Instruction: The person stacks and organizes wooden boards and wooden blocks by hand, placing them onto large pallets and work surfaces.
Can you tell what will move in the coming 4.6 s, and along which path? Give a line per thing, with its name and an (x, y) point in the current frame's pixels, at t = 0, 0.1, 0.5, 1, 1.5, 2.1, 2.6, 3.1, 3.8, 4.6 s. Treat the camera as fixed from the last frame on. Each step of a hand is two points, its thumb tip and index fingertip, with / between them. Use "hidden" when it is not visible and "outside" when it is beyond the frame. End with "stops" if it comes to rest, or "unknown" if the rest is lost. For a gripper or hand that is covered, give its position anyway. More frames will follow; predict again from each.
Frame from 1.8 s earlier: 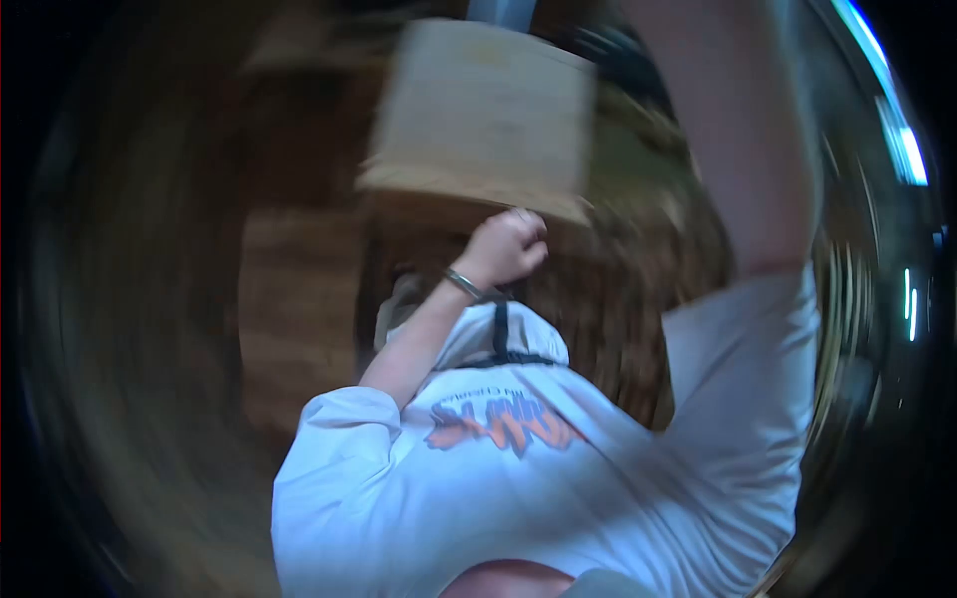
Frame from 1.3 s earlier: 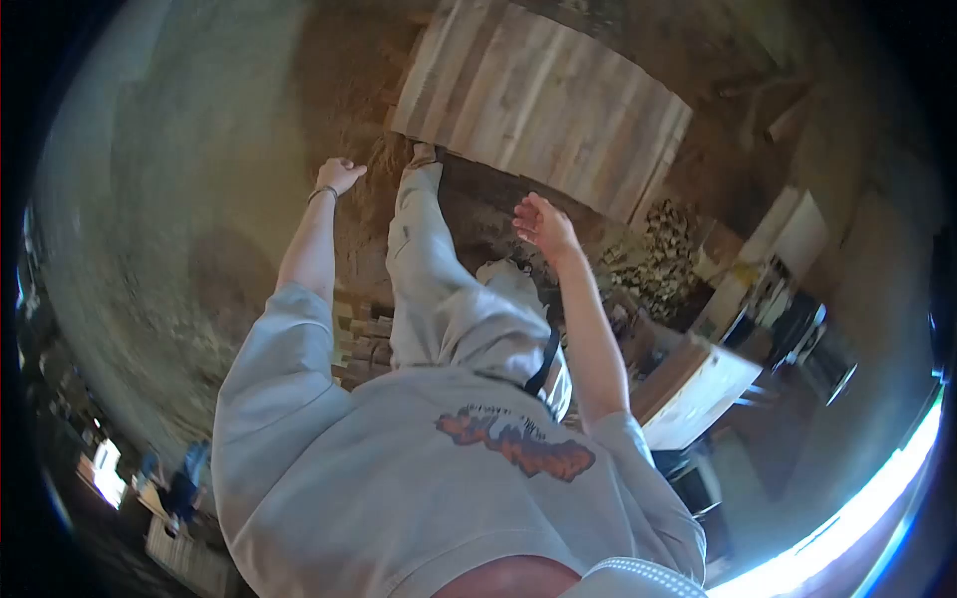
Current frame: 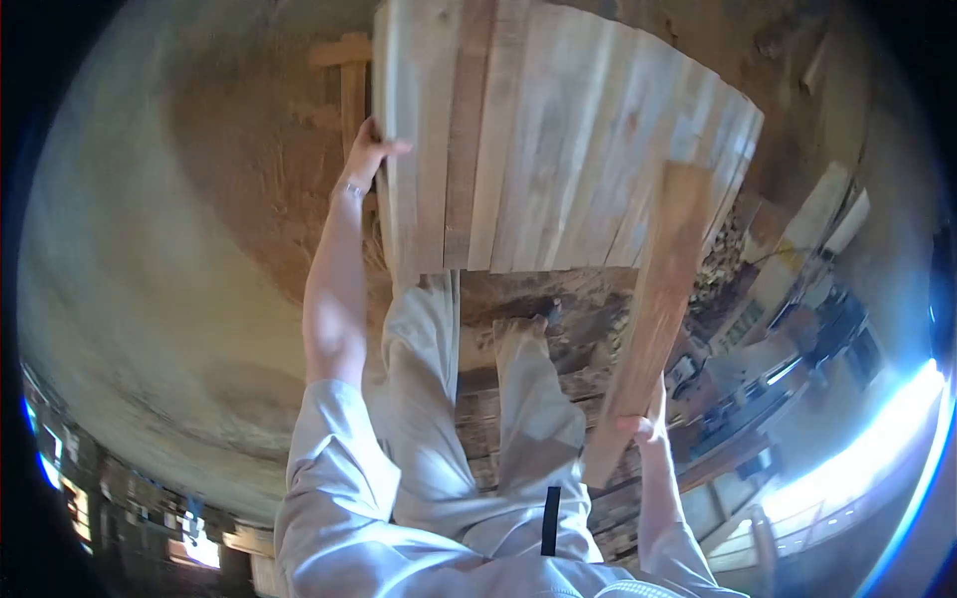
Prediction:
sliding wooden saw table: (733, 471) (733, 471) (733, 471) (733, 471) (733, 471) (733, 471) (733, 471) (733, 471) (789, 460) (812, 414)
bundle of wooden boards: (650, 321) (673, 394) (745, 487) (774, 487) (747, 481) (715, 448) (729, 452) (725, 441) (750, 442) (784, 395)
bundle of wooden boards: (396, 149) (370, 170) (520, 551) (842, 502) (777, 483) (753, 465) (754, 449) (754, 449) (772, 454) (800, 407)
left hand: (407, 146)/(386, 117) (382, 197)/(348, 148) (519, 584)/(487, 538) (813, 551)/(857, 491) (766, 491)/(783, 478) (800, 451)/(811, 441) (823, 410)/(812, 389) (812, 411)/(811, 385) (767, 448)/(780, 440) (796, 407)/(803, 399)
right hand: (621, 422)/(645, 348) (653, 468)/(664, 393) (692, 531)/(727, 491) (752, 494)/(778, 483) (744, 495)/(750, 486) (703, 492)/(698, 475) (711, 483)/(707, 469) (702, 493)/(694, 477) (760, 468)/(760, 469) (793, 415)/(791, 419)

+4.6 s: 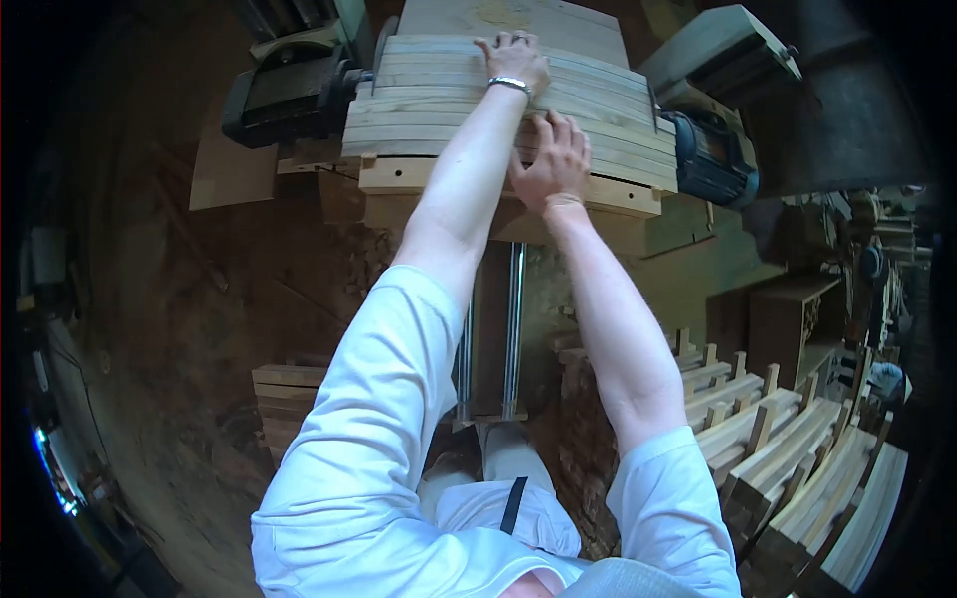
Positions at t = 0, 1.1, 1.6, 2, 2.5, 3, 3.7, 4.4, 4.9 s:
sliding wooden saw table: (516, 21) (532, 46) (517, 272) (567, 328) stops
bundle of wooden boards: (511, 132) (527, 180) (503, 412) (568, 457) stops
bundle of wooden boards: (516, 75) (526, 111) (512, 332) (516, 348) (622, 448) hidden hidden hidden outside
left hand: (541, 59)/(523, 35) (547, 99)/(528, 68) (548, 333)/(551, 279) (543, 371)/(545, 304) (573, 528)/(633, 419) (492, 456)/(558, 392) unknown
right hand: (503, 149)/(538, 115) (500, 197)/(542, 158) (524, 408)/(553, 369) (645, 336)/(664, 325) (573, 515)/(598, 442) outside unknown

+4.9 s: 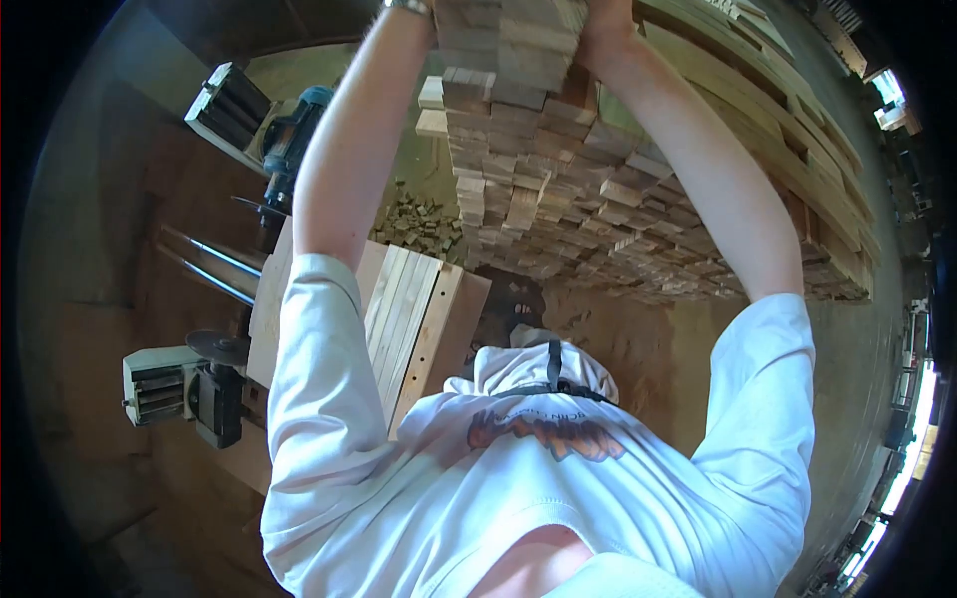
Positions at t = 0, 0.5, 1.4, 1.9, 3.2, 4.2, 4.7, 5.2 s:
bundle of wooden boards: (393, 332) (393, 332) (478, 300) (758, 72) outside hidden hidden hidden
bundle of wooden boards: (538, 37) (545, 7) outside outside outside hidden hidden hidden
bundle of wooden boards: hidden hidden hidden hidden hidden (577, 515) (580, 517) (501, 501)
bundle of wooden boards: hidden hidden hidden hidden hidden (571, 525) (571, 525) (566, 498)

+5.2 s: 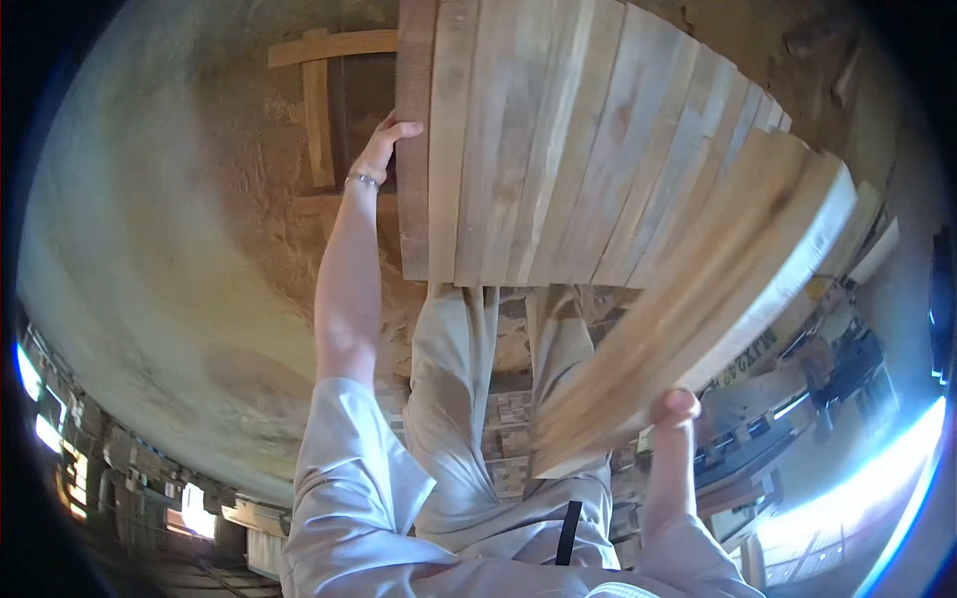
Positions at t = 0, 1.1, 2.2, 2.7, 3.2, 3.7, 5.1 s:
sliding wooden saw table: (744, 470) (744, 470) (744, 470) (744, 470) (744, 470) (767, 463) (803, 424)
bundle of wooden boards: (695, 314) (739, 510) (717, 483) (719, 483) (727, 504) (734, 491) (789, 444)
bundle of wooden boards: (414, 135) (795, 566) (741, 473) (741, 472) (747, 497) (755, 490) (798, 436)
left hand: (420, 129)/(417, 111) outside/(791, 562) (797, 455)/(800, 430) (807, 461)/(801, 441) (793, 481)/(804, 473) (750, 482)/(761, 475) (801, 431)/(807, 425)
right hand: (673, 398)/(653, 364) (732, 508)/(756, 501) (688, 513)/(683, 498) (705, 499)/(699, 485) (718, 517)/(714, 521) (737, 504)/(739, 503) (795, 441)/(795, 446)

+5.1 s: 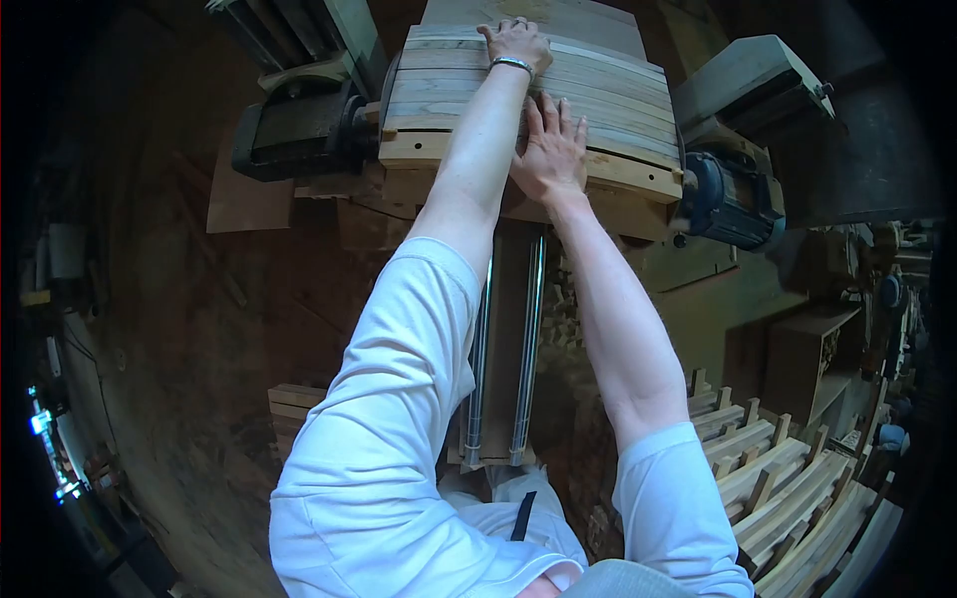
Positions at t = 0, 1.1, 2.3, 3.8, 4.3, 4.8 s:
sliding wooden saw table: (546, 21) (520, 298) stops
bundle of wooden boards: (535, 123) (507, 486) (540, 476) (540, 478) (537, 497) hidden
bundle of wooden boards: (535, 67) (512, 398) hidden hidden hidden hidden
left hand: (542, 41)/(528, 24) (528, 436)/(536, 386) (504, 491)/(553, 455) (483, 494)/(537, 463) (479, 519)/(529, 464) outside
right hand: (500, 143)/(533, 97) (656, 379)/(663, 378) unknown

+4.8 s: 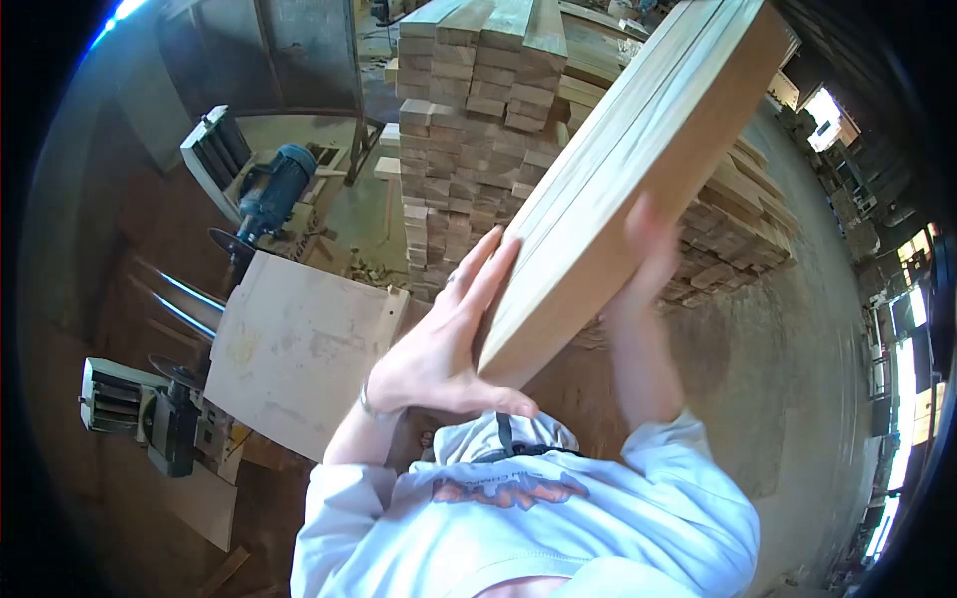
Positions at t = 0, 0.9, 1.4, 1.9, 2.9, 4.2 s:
bundle of wooden boards: (628, 187) (583, 37) hidden hidden hidden hidden
bundle of wooden boards: hidden hidden hidden (535, 580) (503, 579) (320, 357)
bundle of wooden boards: hidden hidden hidden hidden (515, 547) (270, 441)
left hand: (528, 405)/(506, 239) (576, 180)/(567, 175) (508, 458)/(500, 459) (559, 519)/(564, 519) (527, 544)/(535, 541) (312, 470)/(254, 469)
right hand: (628, 205)/(593, 193) (583, 12)/(568, 29) outside/(560, 4) (504, 499)/(491, 500) (516, 565)/(506, 553) (351, 413)/(304, 384)

